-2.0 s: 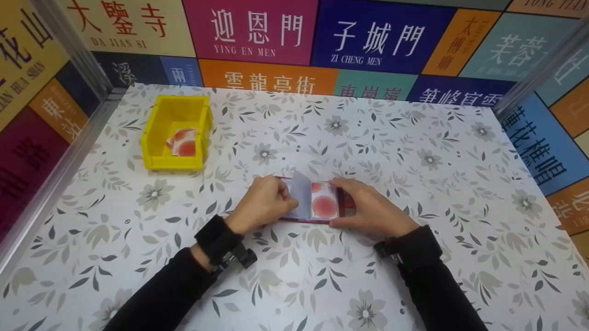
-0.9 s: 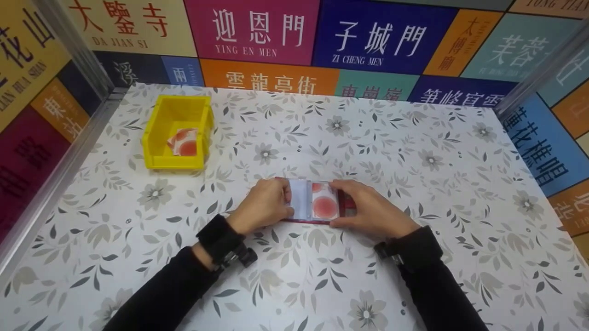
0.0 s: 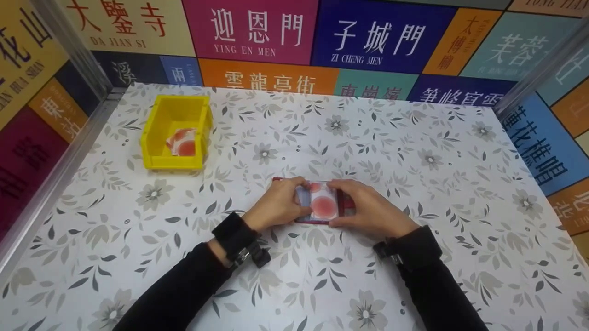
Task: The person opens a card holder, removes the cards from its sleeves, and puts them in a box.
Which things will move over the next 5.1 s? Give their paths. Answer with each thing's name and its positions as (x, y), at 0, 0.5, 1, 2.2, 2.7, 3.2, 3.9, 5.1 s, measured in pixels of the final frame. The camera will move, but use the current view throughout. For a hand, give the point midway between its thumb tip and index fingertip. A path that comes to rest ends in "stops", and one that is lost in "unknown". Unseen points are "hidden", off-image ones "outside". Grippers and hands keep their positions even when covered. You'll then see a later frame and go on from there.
left hand: (318, 197) (318, 195) (315, 199) (315, 201) (315, 201) (313, 201) (310, 201) (305, 200)

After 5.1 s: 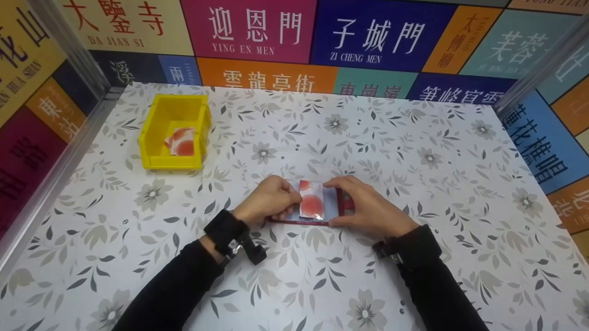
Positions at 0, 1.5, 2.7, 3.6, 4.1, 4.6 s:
white card with red circles: (311, 200) (298, 199) (238, 146) (173, 124) (178, 131) (181, 143)
left hand: (304, 199) (292, 199) (233, 147) (171, 128) (177, 135) (181, 137)

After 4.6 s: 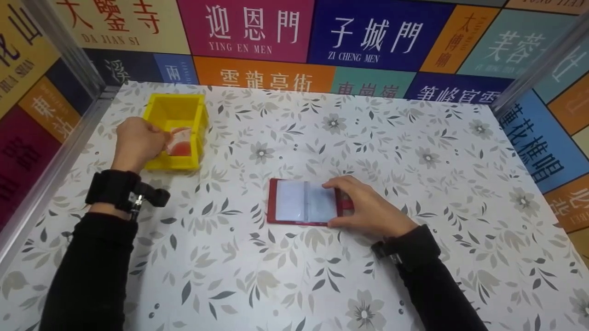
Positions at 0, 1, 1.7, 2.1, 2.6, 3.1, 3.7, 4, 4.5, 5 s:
left hand: (177, 137) (297, 194) (316, 203) (321, 202) (325, 204) (332, 204) (316, 198) (303, 197) (289, 201) (284, 207)

